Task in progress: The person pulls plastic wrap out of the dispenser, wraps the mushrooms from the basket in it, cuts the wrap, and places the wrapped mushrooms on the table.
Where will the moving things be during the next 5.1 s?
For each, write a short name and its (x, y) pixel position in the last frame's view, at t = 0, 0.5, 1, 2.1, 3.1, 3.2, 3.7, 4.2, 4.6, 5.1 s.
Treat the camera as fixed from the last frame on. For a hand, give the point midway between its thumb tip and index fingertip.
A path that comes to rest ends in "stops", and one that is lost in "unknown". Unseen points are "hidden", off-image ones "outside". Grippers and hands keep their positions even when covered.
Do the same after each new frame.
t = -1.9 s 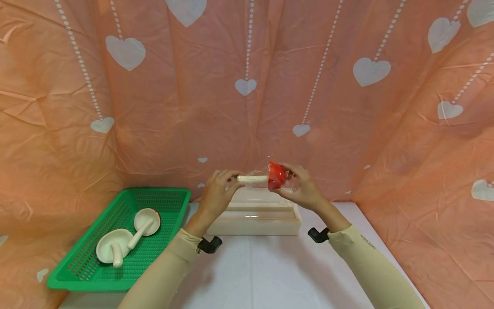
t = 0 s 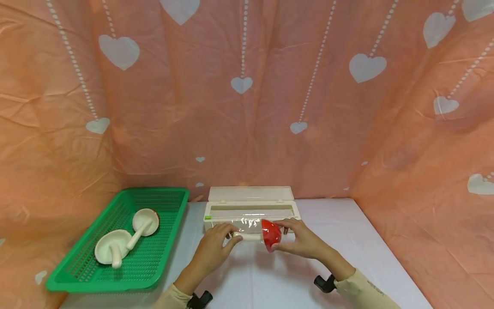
red-capped toy mushroom: (265, 235) (262, 238) (261, 238) (263, 237) (262, 241) (262, 241) (260, 244) stops
clear plastic wrap sheet: (249, 227) (249, 236) (250, 236) (250, 236) (250, 239) (250, 239) (248, 242) (245, 245) (243, 245) (239, 244)
left hand: (238, 237) (237, 240) (237, 239) (237, 239) (240, 252) (240, 252) (240, 255) (222, 239) (205, 223) (209, 218)
right hand: (268, 236) (268, 236) (269, 225) (262, 240) (260, 240) (260, 241) (260, 244) (257, 241) (257, 235) (250, 216)

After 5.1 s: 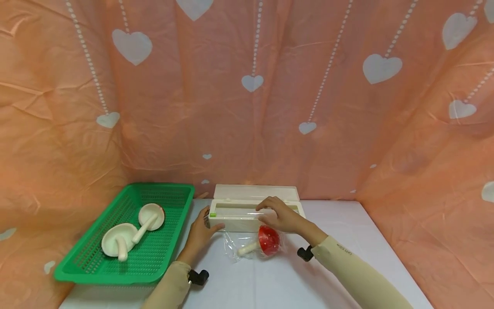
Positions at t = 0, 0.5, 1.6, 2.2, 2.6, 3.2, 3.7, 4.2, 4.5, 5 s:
green slide cutter: (212, 215) (212, 215) (212, 215) (212, 215) (212, 215) (212, 215) (215, 215) (239, 215) (262, 215) (300, 217)
right hand: (255, 216) (242, 208) (217, 211) (213, 215) (212, 216) (213, 216) (217, 217) (241, 216) (264, 215) (301, 217)

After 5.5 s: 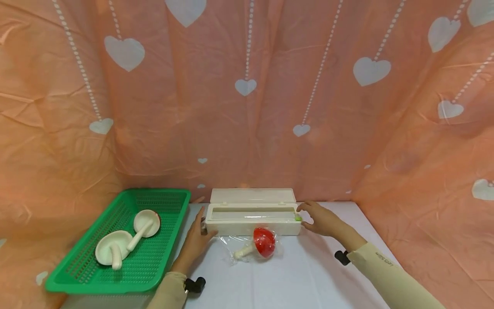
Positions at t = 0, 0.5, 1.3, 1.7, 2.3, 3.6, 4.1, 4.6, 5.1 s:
clear plastic wrap sheet: (248, 246) (248, 246) (253, 248) (258, 246) (255, 248) (258, 251) (258, 250) (256, 253) (254, 258)
left hand: (207, 220) (210, 232) (241, 246) (252, 263) (248, 251) (248, 255) (247, 255) (247, 260) (257, 239)
right hand: (297, 219) (279, 239) (264, 245) (262, 245) (262, 245) (278, 229) (269, 243) (265, 245) (266, 246)

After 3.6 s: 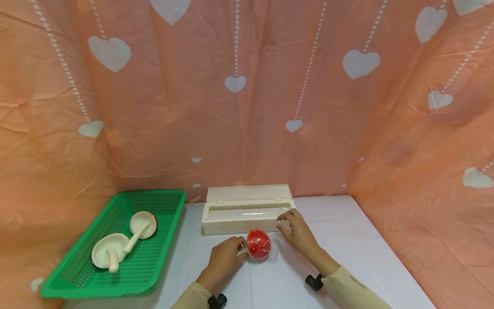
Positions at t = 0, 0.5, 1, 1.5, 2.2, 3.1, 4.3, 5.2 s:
clear plastic wrap sheet: (252, 248) (252, 248) (250, 252) (249, 256) stops
left hand: (245, 252) (244, 252) (244, 257) (253, 236) (257, 240) (259, 243) (252, 240) (249, 237)
right hand: (274, 225) (265, 239) (261, 241) (262, 242) (272, 242) (266, 242) (268, 242) (256, 240)

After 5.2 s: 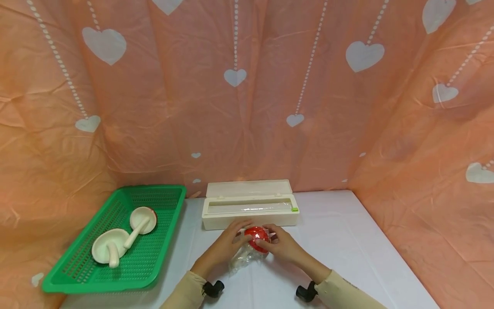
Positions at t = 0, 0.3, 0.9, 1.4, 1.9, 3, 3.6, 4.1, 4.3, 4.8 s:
red-capped toy mushroom: (255, 242) (249, 242) (250, 240) (252, 237) (252, 233) (259, 228) (259, 226) (257, 222) (260, 224) (269, 222)
clear plastic wrap sheet: (247, 253) (244, 252) (246, 249) (247, 248) (247, 244) (257, 239) (258, 235) (257, 231) (260, 232) (269, 231)
left hand: (249, 233) (231, 245) (230, 264) (234, 258) (236, 257) (249, 255) (252, 251) (254, 250) (256, 251) (240, 238)
right hand: (257, 235) (254, 240) (257, 240) (258, 237) (258, 230) (258, 236) (257, 238) (257, 240) (258, 241) (268, 238)

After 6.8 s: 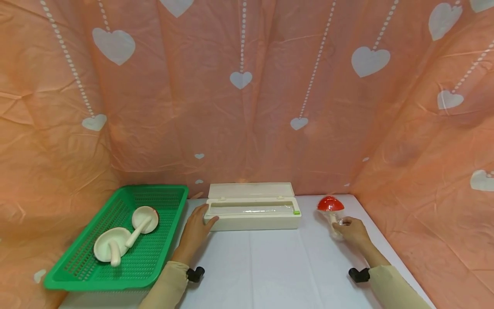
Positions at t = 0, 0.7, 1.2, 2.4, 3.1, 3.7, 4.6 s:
left hand: (210, 211) (210, 211) (209, 211) (214, 209) (215, 209) (213, 208) (211, 196)
right hand: (335, 224) (342, 224) (343, 222) (291, 204) (283, 207) (285, 205) (287, 194)

